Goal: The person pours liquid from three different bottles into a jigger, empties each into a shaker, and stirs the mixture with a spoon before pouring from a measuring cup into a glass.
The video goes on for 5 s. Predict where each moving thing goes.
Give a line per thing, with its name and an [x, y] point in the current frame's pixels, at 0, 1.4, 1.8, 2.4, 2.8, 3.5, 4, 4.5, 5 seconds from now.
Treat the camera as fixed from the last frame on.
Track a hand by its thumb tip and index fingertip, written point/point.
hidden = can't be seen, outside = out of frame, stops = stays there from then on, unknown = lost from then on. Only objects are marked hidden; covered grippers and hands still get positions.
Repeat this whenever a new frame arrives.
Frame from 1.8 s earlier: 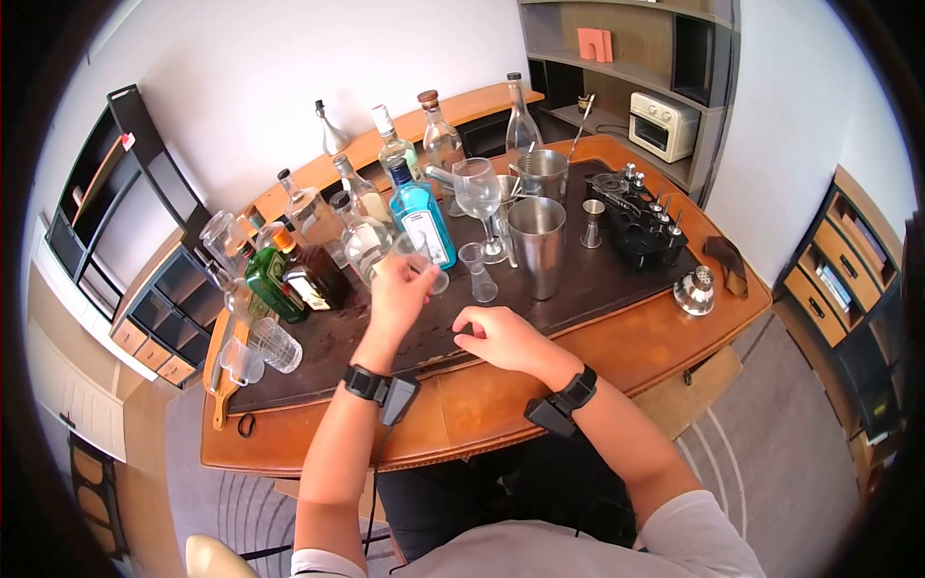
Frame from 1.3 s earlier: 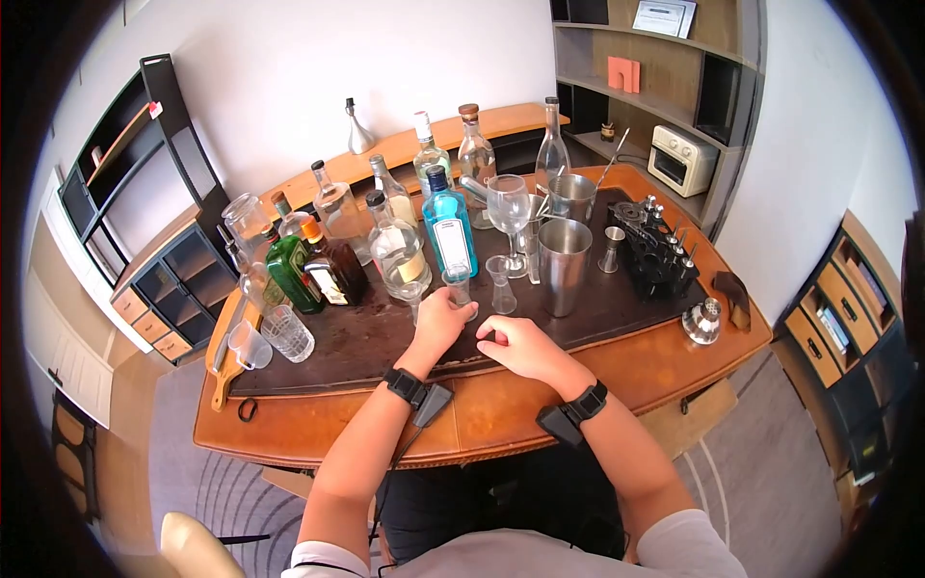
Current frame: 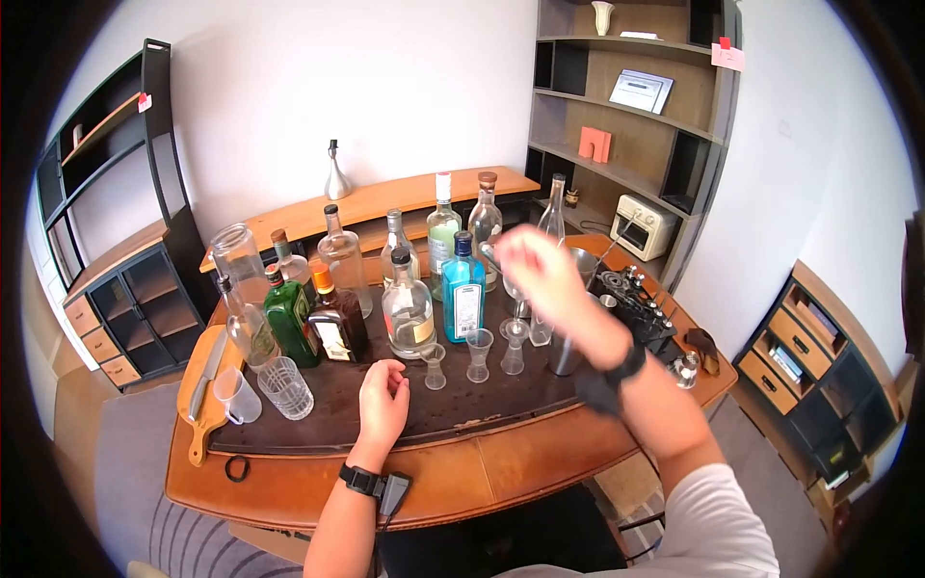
right hand: [498, 269]/[494, 265] [470, 199]/[492, 204] [474, 203]/[492, 203] [480, 209]/[491, 204] [481, 210]/[495, 197] [549, 202]/[561, 202] [542, 199]/[556, 205] [540, 202]/[552, 205] [548, 209]/[556, 208]

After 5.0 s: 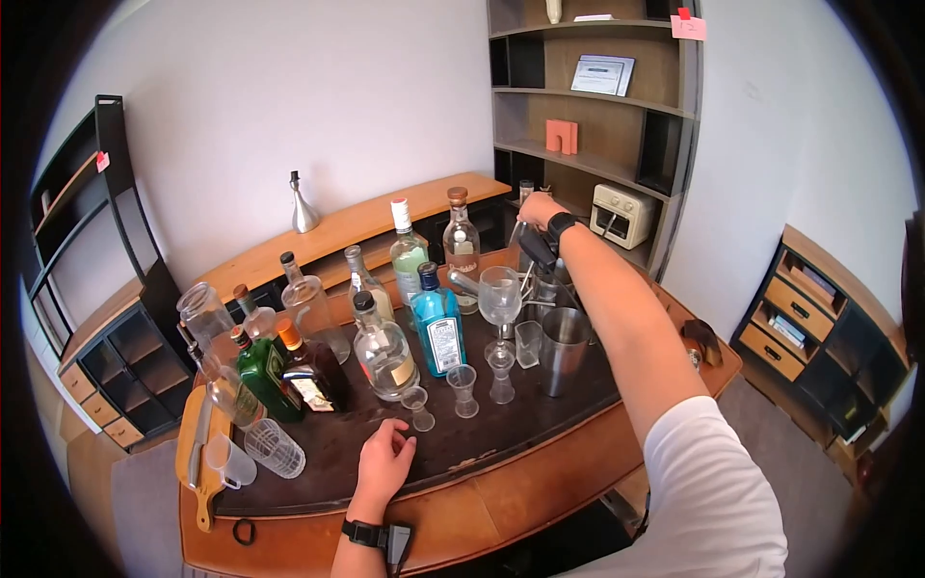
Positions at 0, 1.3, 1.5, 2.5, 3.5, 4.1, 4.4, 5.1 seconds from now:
clear Martell bottle: [311, 311] [311, 311] [311, 311] [303, 314] [305, 316] [265, 223] [274, 334] [394, 450]
left hand: [413, 441]/[404, 430] [382, 438]/[380, 421] [340, 381]/[333, 371] [301, 281]/[284, 287] [313, 307]/[288, 295] [239, 197]/[222, 171] [185, 299]/[223, 228] [332, 430]/[369, 372]
right hand: [519, 218]/[528, 215] [459, 444]/[465, 440] [460, 442]/[465, 439] [461, 438]/[468, 436] [461, 438]/[468, 437] [460, 440]/[466, 437] [458, 445]/[464, 442] [448, 496]/[405, 466]

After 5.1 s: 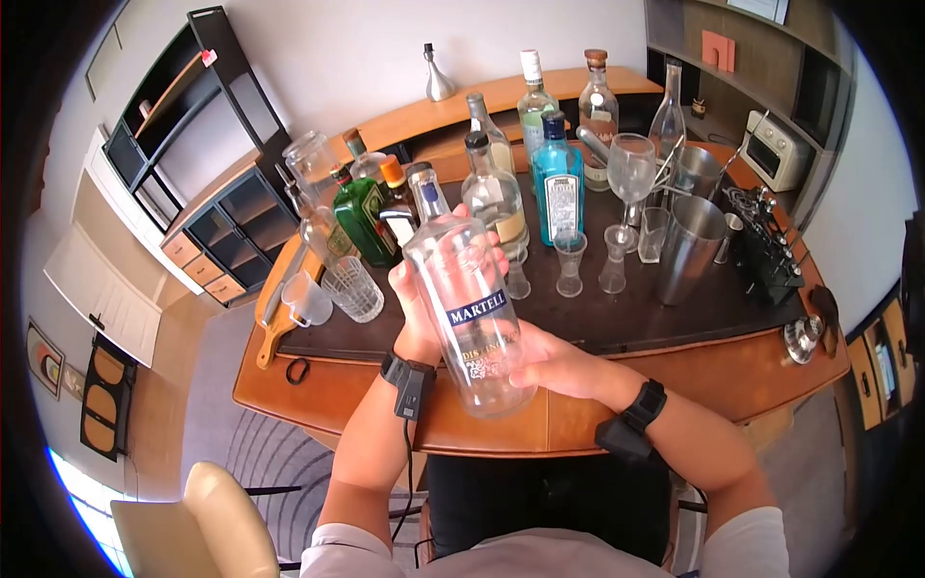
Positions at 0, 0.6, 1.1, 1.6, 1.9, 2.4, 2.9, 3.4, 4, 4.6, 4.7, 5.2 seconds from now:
clear Martell bottle: [471, 308] [481, 300] [486, 300] [488, 306] [486, 309] [465, 309] [459, 312] [451, 312] [438, 315] [435, 312] [438, 309] [426, 315]
left hand: [395, 257]/[463, 210] [423, 265]/[471, 220] [428, 259]/[478, 225] [433, 264]/[480, 222] [434, 270]/[470, 219] [403, 253]/[457, 212] [388, 257]/[446, 212] [402, 256]/[437, 219] [383, 260]/[441, 222] [391, 270]/[435, 209] [387, 271]/[433, 207] [364, 282]/[423, 209]
right hand: [506, 374]/[475, 327] [505, 380]/[503, 310] [510, 365]/[505, 310] [515, 355]/[506, 308] [515, 359]/[517, 287] [543, 319]/[527, 297] [539, 322]/[523, 310] [533, 332]/[518, 320] [534, 333]/[518, 320] [530, 388]/[536, 393] [534, 388]/[543, 393] [537, 368]/[550, 373]

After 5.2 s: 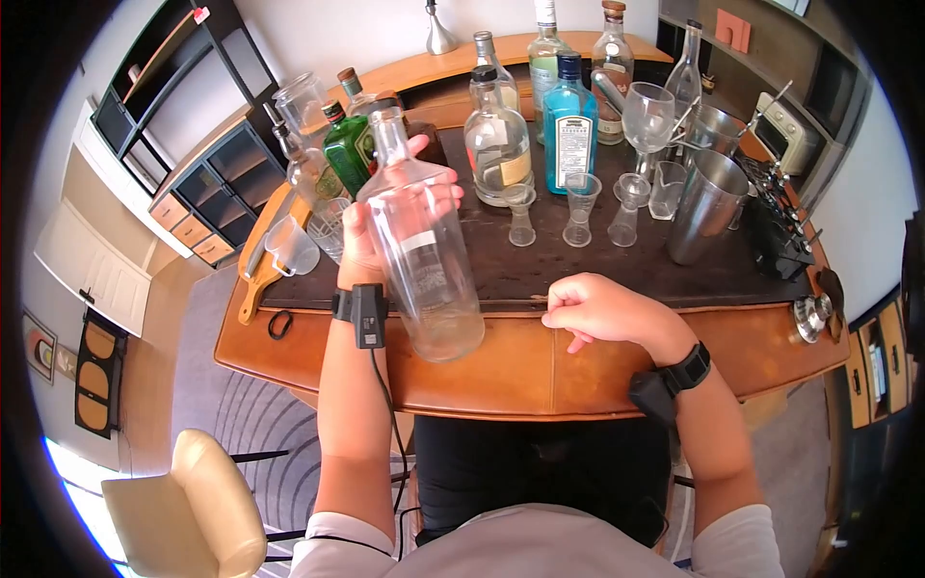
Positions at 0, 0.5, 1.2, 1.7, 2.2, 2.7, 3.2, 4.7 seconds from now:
left hand: [352, 210]/[424, 140] [357, 200]/[428, 140] [341, 194]/[421, 141] [341, 192]/[421, 141] [340, 193]/[420, 142] [341, 191]/[420, 140] [343, 193]/[422, 141] [356, 204]/[439, 149]

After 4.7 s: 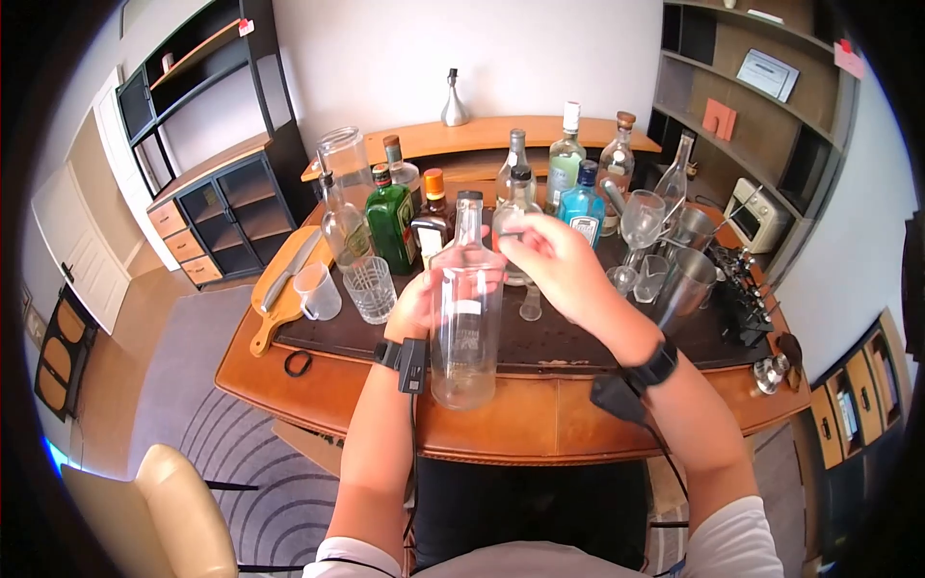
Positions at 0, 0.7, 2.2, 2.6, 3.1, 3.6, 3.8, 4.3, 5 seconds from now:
clear Martell bottle: [467, 315] [491, 247] [454, 168] stops
large steel shaker tin: [684, 289] [684, 289] [684, 289] [684, 289] [684, 289] [681, 293] [682, 291] [557, 290] [474, 262]
left hand: [430, 273]/[486, 235] [384, 227]/[443, 212] [454, 242]/[470, 242] [452, 242]/[468, 242] [455, 243]/[471, 243] [456, 247]/[471, 242] [456, 255]/[471, 240] [473, 286]/[503, 242] [486, 276]/[470, 225]
right hand: [500, 252]/[503, 246] [492, 126]/[504, 149] [438, 134]/[449, 137] [448, 143]/[454, 144] [622, 160]/[622, 122] [662, 306]/[708, 280] [661, 307]/[702, 282] [540, 335]/[576, 272] [711, 235]/[716, 230]

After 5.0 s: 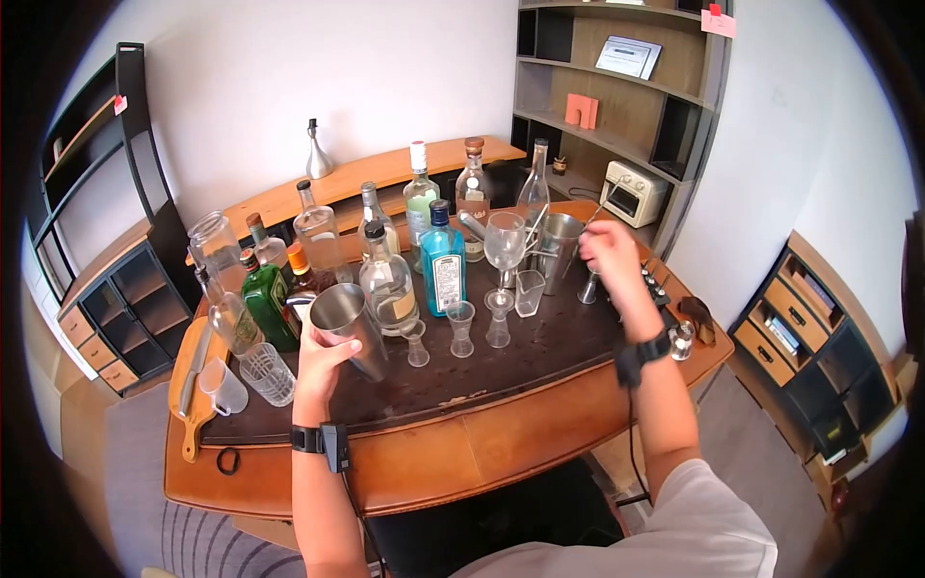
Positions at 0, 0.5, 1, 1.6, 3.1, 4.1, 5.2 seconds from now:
large steel shaker tin: [348, 331] [358, 335] [368, 341] [374, 346] [390, 363] stops
long metal bar spoon: [590, 220] [593, 207] [479, 250] [418, 293] [453, 330] stops
left hand: [360, 344]/[336, 296] [373, 346]/[347, 298] [388, 365]/[365, 299] [389, 374]/[374, 307] [404, 394]/[404, 332] stops
right hand: [575, 240]/[581, 233] [603, 185]/[601, 193] [495, 235]/[483, 241] [416, 298]/[412, 300] [457, 324]/[450, 330] [459, 327]/[452, 332] [465, 320]/[457, 324]

